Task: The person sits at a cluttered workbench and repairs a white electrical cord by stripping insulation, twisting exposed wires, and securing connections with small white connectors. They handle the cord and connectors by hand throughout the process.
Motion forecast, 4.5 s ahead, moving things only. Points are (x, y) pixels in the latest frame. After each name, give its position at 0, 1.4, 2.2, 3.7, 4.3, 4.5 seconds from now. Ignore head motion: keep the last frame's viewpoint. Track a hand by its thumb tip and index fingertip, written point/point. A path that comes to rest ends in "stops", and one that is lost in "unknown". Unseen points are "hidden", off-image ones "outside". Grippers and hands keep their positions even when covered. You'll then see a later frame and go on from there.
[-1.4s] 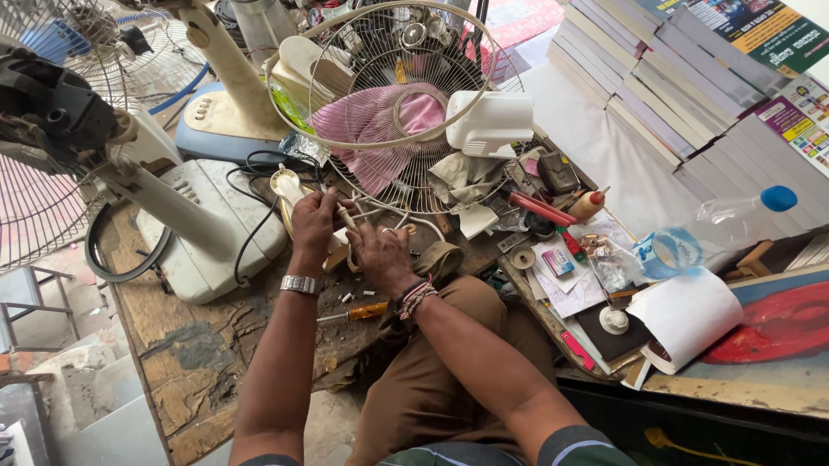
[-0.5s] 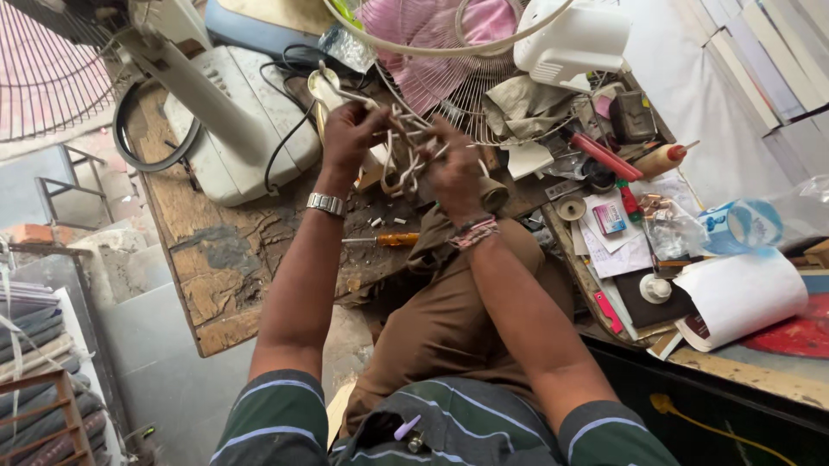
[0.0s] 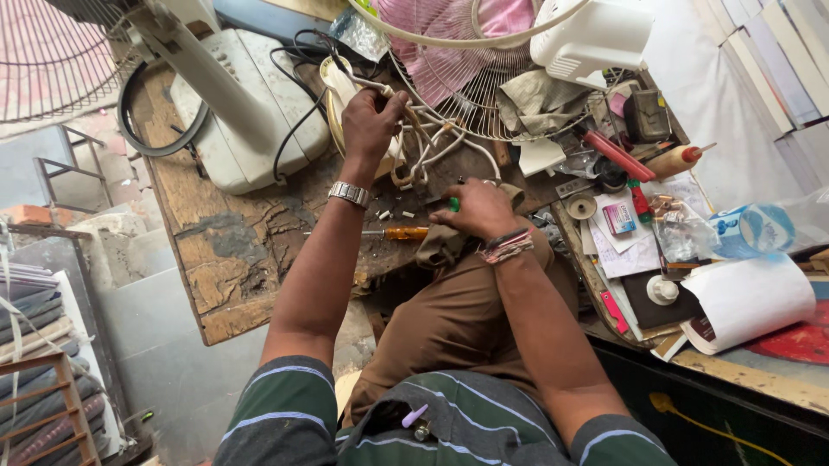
white electrical cord: (425, 140) (407, 137) (411, 133) (411, 133) (423, 134) (418, 140)
small green-handled knife: (455, 203) (412, 135) (407, 142) (420, 144) (412, 177) hidden
left hand: (403, 93)/(397, 103) (400, 112)/(402, 116) (395, 113)/(395, 115) (396, 106)/(399, 112) (388, 97)/(389, 102) (395, 105)/(395, 111)
right hand: (437, 220)/(452, 200) (423, 135)/(417, 119) (416, 160)/(411, 139) (428, 153)/(426, 134) (419, 169)/(410, 168) (441, 185)/(447, 183)

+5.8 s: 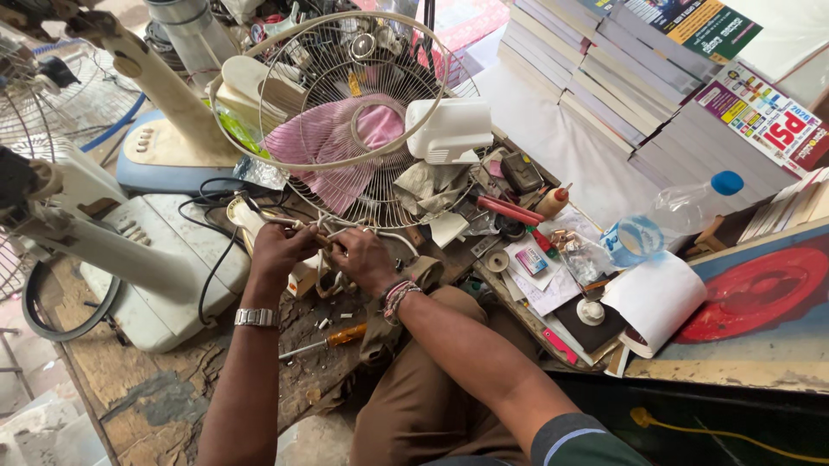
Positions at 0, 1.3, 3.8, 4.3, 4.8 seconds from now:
white electrical cord: (326, 238) (326, 232) (350, 244) (334, 246) (341, 244)
left hand: (313, 225)/(314, 233) (305, 220)/(312, 226) (313, 220)/(315, 227) (306, 214)/(310, 219) (322, 251)/(329, 246)

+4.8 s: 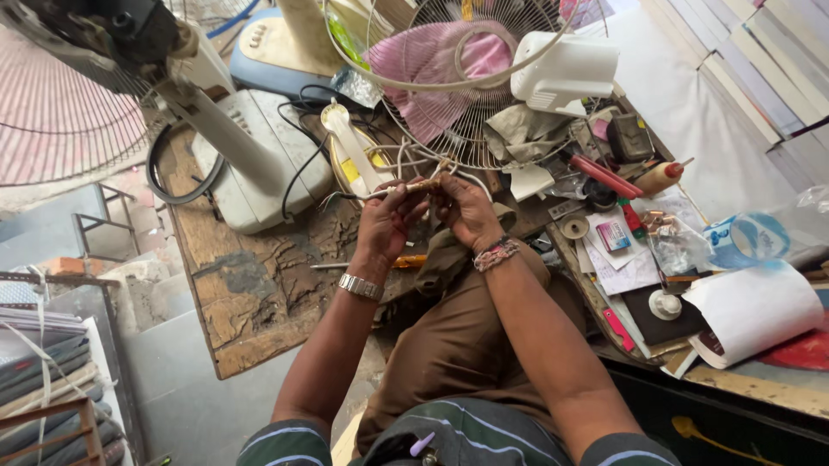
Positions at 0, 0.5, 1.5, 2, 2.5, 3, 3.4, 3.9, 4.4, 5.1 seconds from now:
white electrical cord: (420, 181) (420, 186) (423, 179) (426, 179) (425, 187) (429, 170) (433, 178) (431, 176) (432, 169) (435, 170)
left hand: (400, 184)/(408, 180) (420, 196)/(410, 191) (421, 197)/(414, 203) (418, 196)/(415, 204) (408, 188)/(415, 197) (424, 191)/(423, 201) (426, 196)/(425, 205) (426, 189)/(428, 201) (432, 192)/(443, 204) (433, 197)/(430, 185)

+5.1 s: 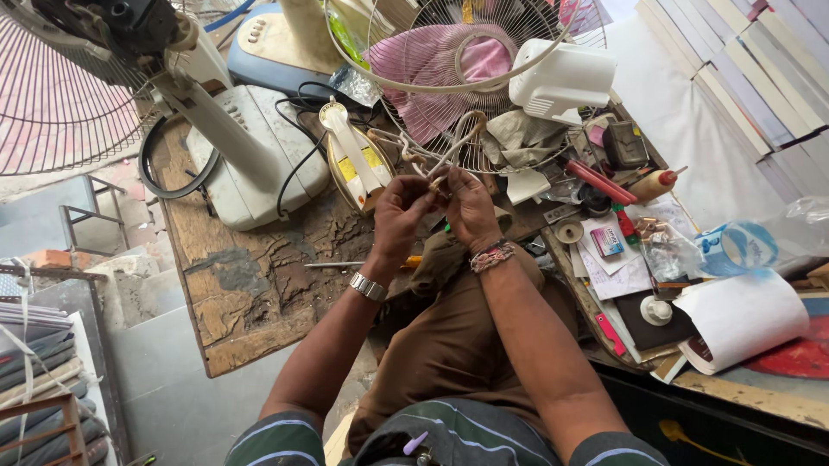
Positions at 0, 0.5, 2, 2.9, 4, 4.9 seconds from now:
white electrical cord: (434, 168) (435, 167) (436, 177) (427, 167) (423, 153) (425, 154)
small green-handled knife: (448, 228) (448, 228) (448, 228) (448, 228) (462, 197) (431, 177)
left hand: (432, 196)/(429, 184) (427, 190)/(431, 179) (412, 175)/(410, 189) (412, 180)/(419, 184) (410, 158)/(414, 164) (416, 163)/(417, 161)
right hand: (457, 171)/(442, 172) (454, 173)/(447, 171) (465, 168)/(459, 169) (459, 171)/(455, 179) (467, 171)/(468, 165) (435, 182)/(435, 177)

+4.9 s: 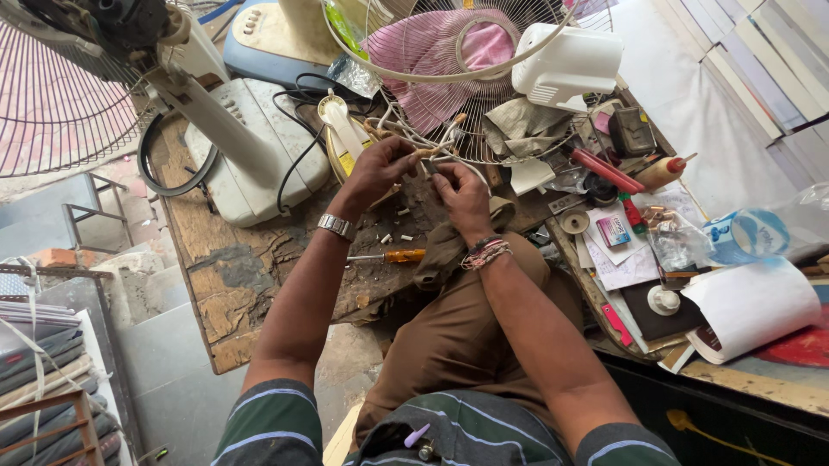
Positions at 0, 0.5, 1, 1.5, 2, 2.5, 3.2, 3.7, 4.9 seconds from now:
small green-handled knife: (433, 172) (435, 170) (429, 169) (433, 167) (438, 220) (438, 220) (438, 220) (438, 220) (444, 216)
left hand: (417, 158)/(418, 156) (418, 167)/(408, 160) (418, 169)/(407, 163) (420, 174)/(411, 168) (416, 172)/(411, 153) (416, 180)/(419, 154) (415, 179)/(418, 151) (415, 166)/(420, 157) (401, 144)/(408, 155)
right hand: (437, 177)/(437, 172) (442, 177)/(446, 172) (437, 182)/(435, 173) (437, 176)/(439, 167) (435, 177)/(440, 168) (432, 176)/(425, 170) (427, 171)/(436, 165) (434, 173)/(435, 143) (454, 215)/(443, 208)

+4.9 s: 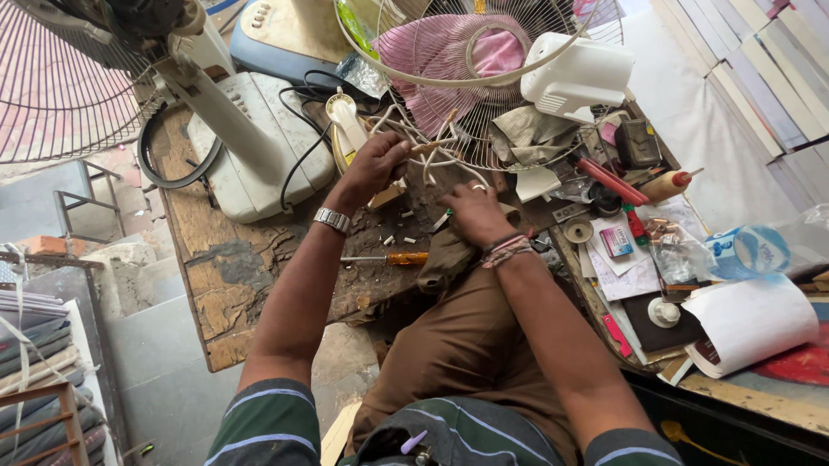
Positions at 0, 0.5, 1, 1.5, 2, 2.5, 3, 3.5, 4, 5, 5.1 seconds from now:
small green-handled knife: (444, 217) (444, 194) (443, 164) (429, 165) (449, 160) (431, 161) (443, 176) (434, 161) (430, 171) hidden hidden
left hand: (407, 144)/(412, 155) (414, 152)/(407, 153) (422, 155)/(415, 166) (422, 154)/(415, 165) (423, 153)/(419, 165) (424, 155)/(417, 167) (422, 157)/(420, 166) (426, 157)/(420, 167) (424, 162)/(425, 166) (419, 143)/(421, 155) (418, 142)/(421, 153)
right hand: (454, 217)/(443, 209) (448, 200)/(445, 199) (450, 176)/(446, 160) (439, 177)/(427, 157) (460, 174)/(454, 161) (444, 179)/(432, 158) (450, 187)/(445, 177) (449, 179)/(441, 160) (445, 183)/(438, 169) (439, 161)/(439, 149) (437, 162)/(437, 153)

